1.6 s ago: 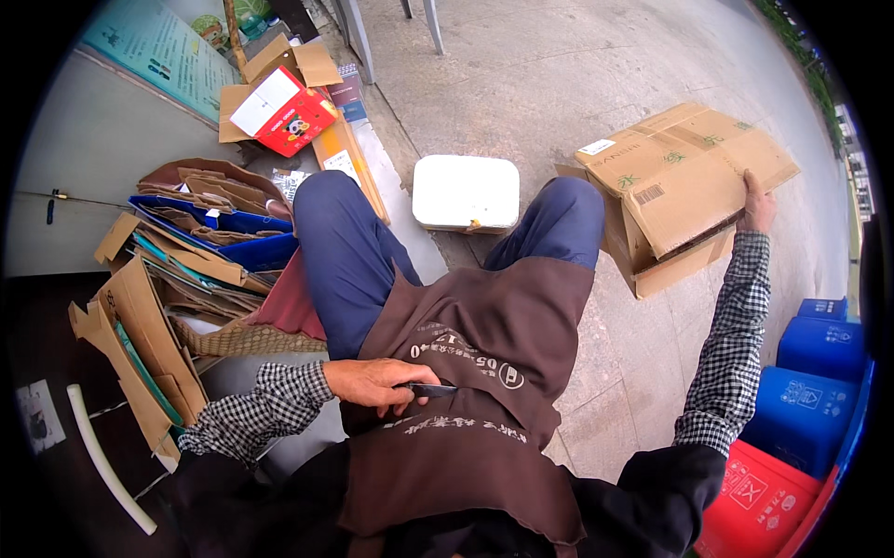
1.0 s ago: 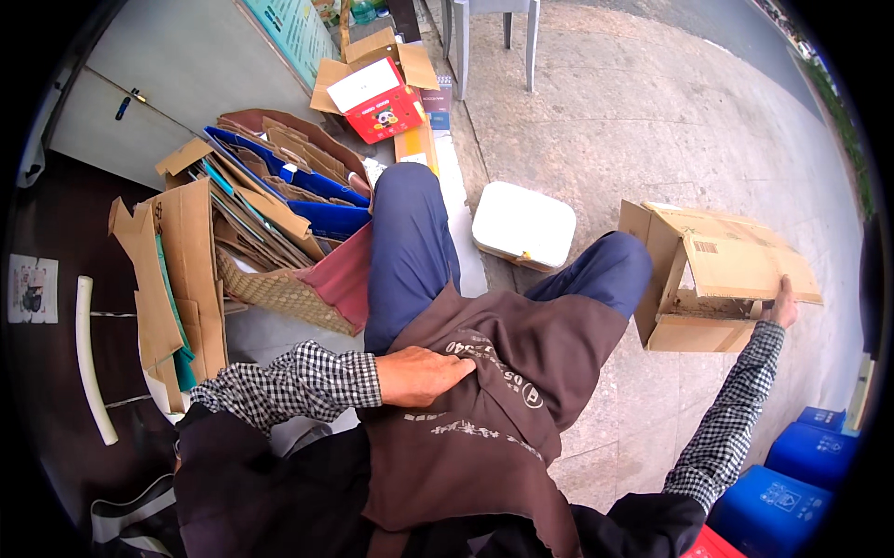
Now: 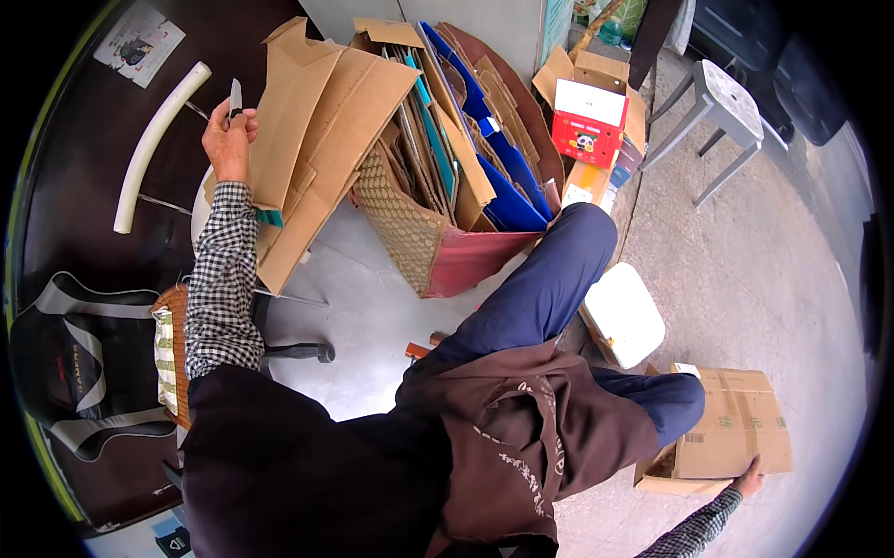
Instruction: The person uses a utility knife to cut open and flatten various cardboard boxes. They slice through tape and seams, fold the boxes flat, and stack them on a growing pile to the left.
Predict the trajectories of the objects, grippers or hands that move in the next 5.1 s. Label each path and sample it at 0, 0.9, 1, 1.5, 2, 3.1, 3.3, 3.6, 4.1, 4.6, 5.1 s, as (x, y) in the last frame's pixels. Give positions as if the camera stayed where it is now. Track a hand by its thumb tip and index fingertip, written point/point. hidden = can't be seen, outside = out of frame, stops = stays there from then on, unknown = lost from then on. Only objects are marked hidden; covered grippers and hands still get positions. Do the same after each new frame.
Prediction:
utility knife: (235, 100) (624, 307) (616, 311) (650, 306) stops
brown cardboard box with green characters: (719, 425) (703, 450) (700, 456) (710, 442) (669, 438) (654, 442) (667, 435) (678, 458) (675, 458) (664, 439) (673, 436)
left hand: (240, 114)/(237, 98) (614, 309)/(612, 304) (610, 309)/(608, 297) (699, 307)/(701, 302) (648, 409)/(646, 407) (660, 412)/(658, 407) (660, 411)/(658, 406) (677, 420)/(677, 410) (680, 409)/(686, 406) (710, 384)/(711, 381) (712, 409)/(721, 401)
right hand: (759, 451)/(759, 452) (728, 471)/(731, 470) (724, 479)/(726, 476) (675, 447)/(679, 446) (633, 427)/(640, 428) (626, 456)/(626, 458) (640, 453)/(639, 460) (644, 497)/(644, 503) (634, 521)/(651, 526) (610, 510)/(627, 501) (642, 463)/(665, 467)

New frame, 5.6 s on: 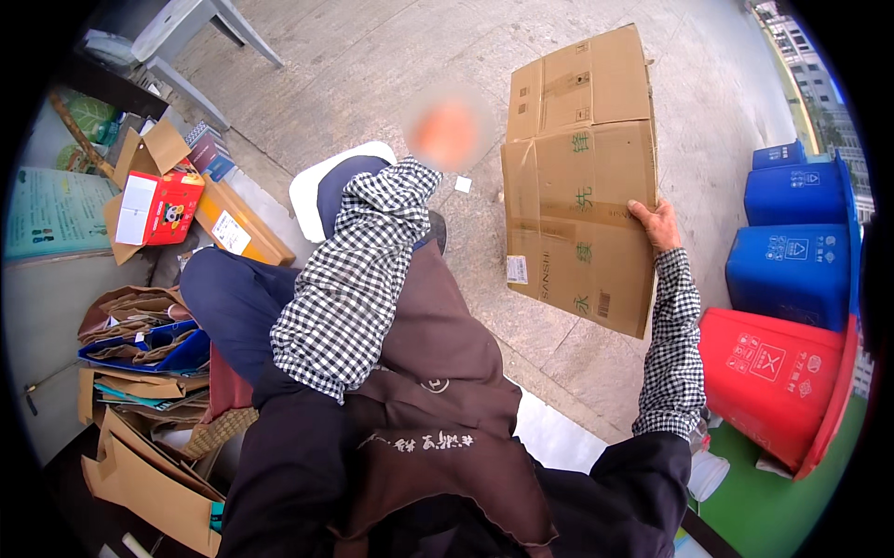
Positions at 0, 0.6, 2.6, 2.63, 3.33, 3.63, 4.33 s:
brown cardboard box with green characters: (580, 181) (573, 26) (250, 25) (246, 32) (256, 18) (308, 9) (365, 101)
left hand: (467, 124)/(464, 121) (444, 66)/(408, 63) unknown
right hand: (631, 202)/(631, 195) (686, 67)/(676, 64) (379, 7)/(373, 4) (382, 13)/(374, 9) (428, 53)/(417, 37) (447, 90)/(443, 85) (467, 139)/(489, 97)

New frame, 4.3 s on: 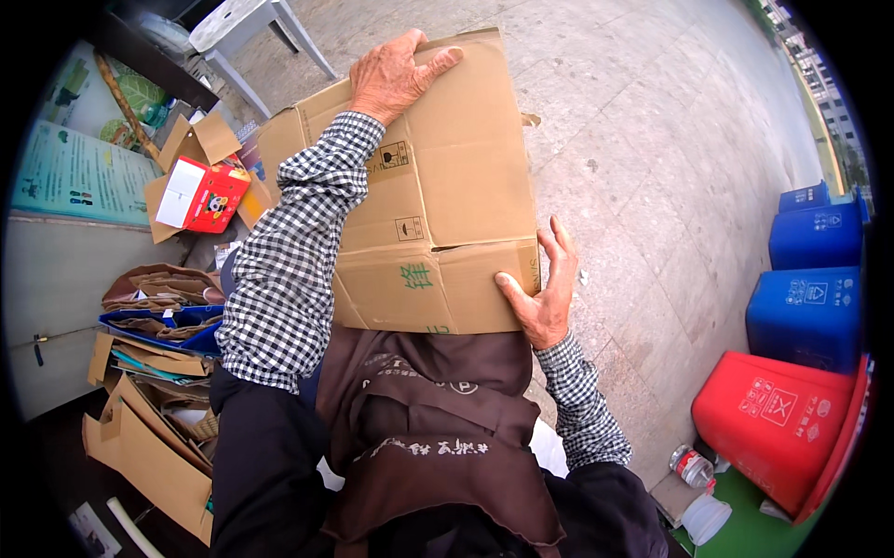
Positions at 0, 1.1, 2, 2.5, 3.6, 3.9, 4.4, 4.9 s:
brown cardboard box with green characters: (419, 195) (450, 92) (186, 205) (156, 256) (156, 277) (150, 276) (145, 237) (96, 272)
left hand: (462, 61)/(419, 53) (307, 266)/(290, 252) (220, 373)/(213, 372) (190, 368)/(190, 369) (161, 356)/(160, 359) (161, 349)/(161, 354) (169, 340)/(169, 343) (177, 343)/(178, 354)
right hand: (507, 268)/(544, 229) (589, 123)/(588, 105) (217, 159)/(231, 132) (170, 247)/(179, 209) (168, 296)/(166, 282) (174, 297)/(172, 284) (176, 228)/(180, 198) (124, 262)/(107, 246)

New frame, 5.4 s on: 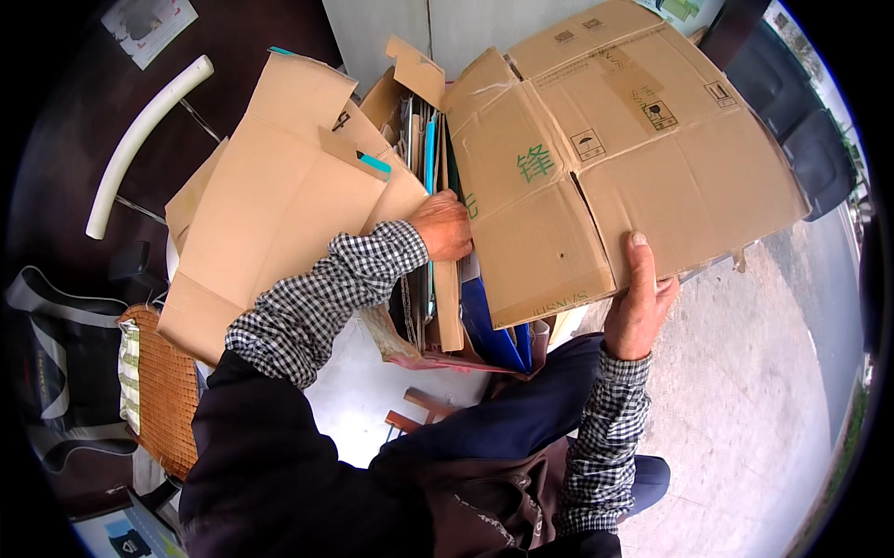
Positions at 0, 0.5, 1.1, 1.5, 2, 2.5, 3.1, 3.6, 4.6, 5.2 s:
brown cardboard box with green characters: (608, 160) (619, 170) (602, 154) (551, 122) (502, 146) (503, 140) (471, 170) (462, 188) (504, 226) (504, 226)
flattened brown and teal carton: (272, 202) (272, 202) (272, 202) (272, 202) (272, 202) (272, 202) (272, 202) (272, 202) (283, 213) (319, 219)
left hand: (472, 237)/(470, 231) (469, 254)/(465, 244) (474, 259)/(482, 249) (457, 299)/(458, 288) (550, 20)/outside (478, 47)/(518, 1) (475, 120)/(485, 72) (455, 116)/(447, 85) (239, 210)/(204, 171) (261, 214)/(265, 200)
right hand: (629, 246)/(639, 230) (653, 230)/(645, 224) (602, 183)/(601, 176) (541, 152)/(546, 161) (463, 216)/(488, 211) (422, 243)/(469, 203) (489, 272)/(500, 238) (559, 392)/(563, 383) (635, 376)/(636, 360) (364, 339)/(376, 314)

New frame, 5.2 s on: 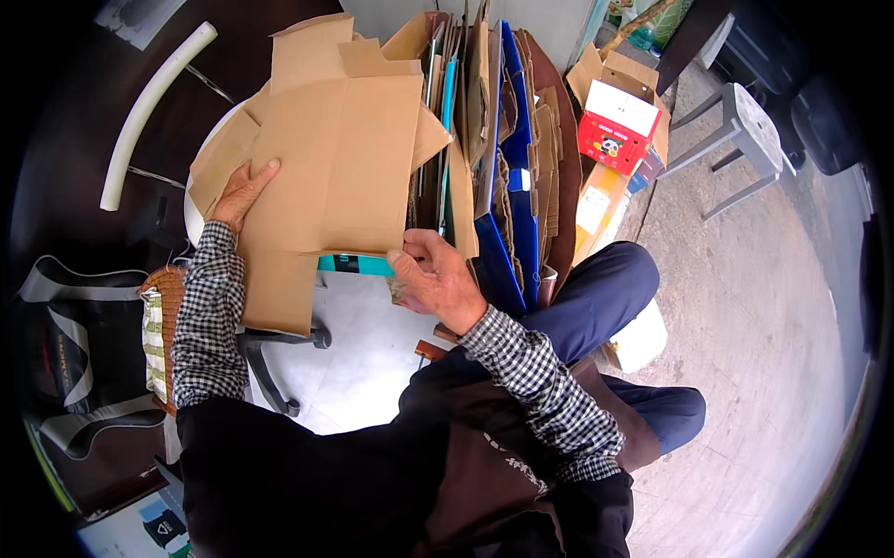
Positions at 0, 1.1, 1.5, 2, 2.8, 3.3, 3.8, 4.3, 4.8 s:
flattened brown and teal carton: (332, 170) (400, 192) (409, 128) (299, 75) (380, 51) (386, 66) (336, 89) (342, 66) (313, 84)
maroon bag filled with flattened cardboard: (489, 174) (489, 174) (489, 174) (489, 174) (489, 174) (489, 174) (489, 174) (472, 170) (487, 197)
left hand: (277, 161)/(277, 156) (337, 211)/(348, 185) (267, 162)/(274, 133) (217, 103)/(218, 88) outside outside (253, 22)/(253, 20) (247, 21)/(243, 21) (234, 34)/(237, 29)
right hand: (395, 257)/(403, 239) (498, 230)/(482, 211) (527, 174)/(485, 158) (517, 173)/(505, 167) (467, 208)/(486, 180) (479, 202)/(482, 172) (519, 190)/(535, 160) (549, 192)/(553, 207) (536, 264)/(542, 292)

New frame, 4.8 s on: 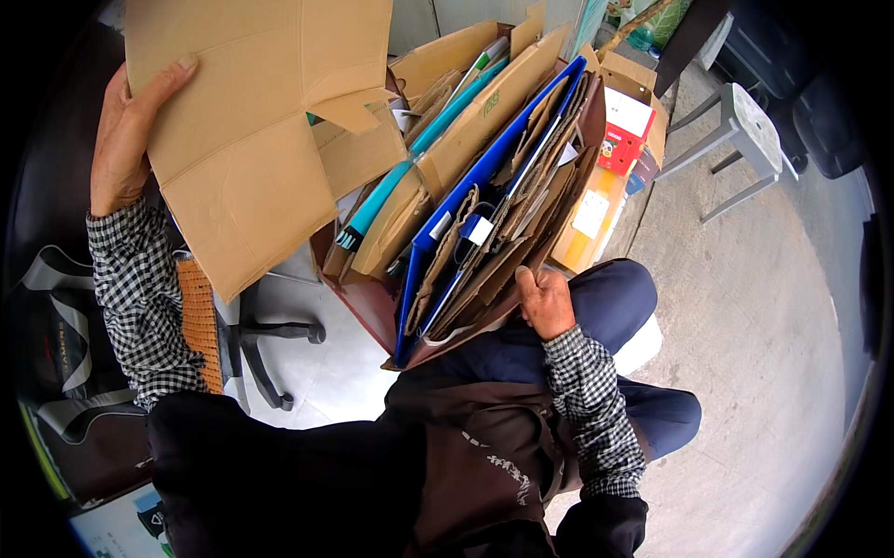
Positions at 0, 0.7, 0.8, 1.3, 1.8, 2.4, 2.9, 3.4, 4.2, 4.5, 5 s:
flattened brown and teal carton: (251, 119) (286, 159) (293, 144) (383, 132) (406, 136) (449, 177) (461, 181) (451, 181) (452, 167) (452, 183) (427, 197)
maroon bag filled with flattened cardboard: (468, 202) (477, 234) stops
left hand: (186, 61)/(197, 49) (191, 138)/(186, 110) (210, 140)/(212, 101) (315, 201)/(317, 149) (335, 184)/(349, 118) (397, 229)/(416, 176) (428, 187)/(445, 165) (423, 184)/(430, 173) (543, 99)/(522, 73) (554, 103)/(537, 92) (531, 95)/(525, 98)
right hand: (519, 271)/(525, 300) (484, 175)/(488, 168) (488, 174)/(492, 167) (480, 174)/(488, 163) (470, 180)/(480, 166) (468, 183)/(487, 175) (484, 177)/(495, 166) (494, 175)/(501, 170) (490, 167)/(505, 166) (488, 172)/(498, 160) (493, 178)/(508, 166)

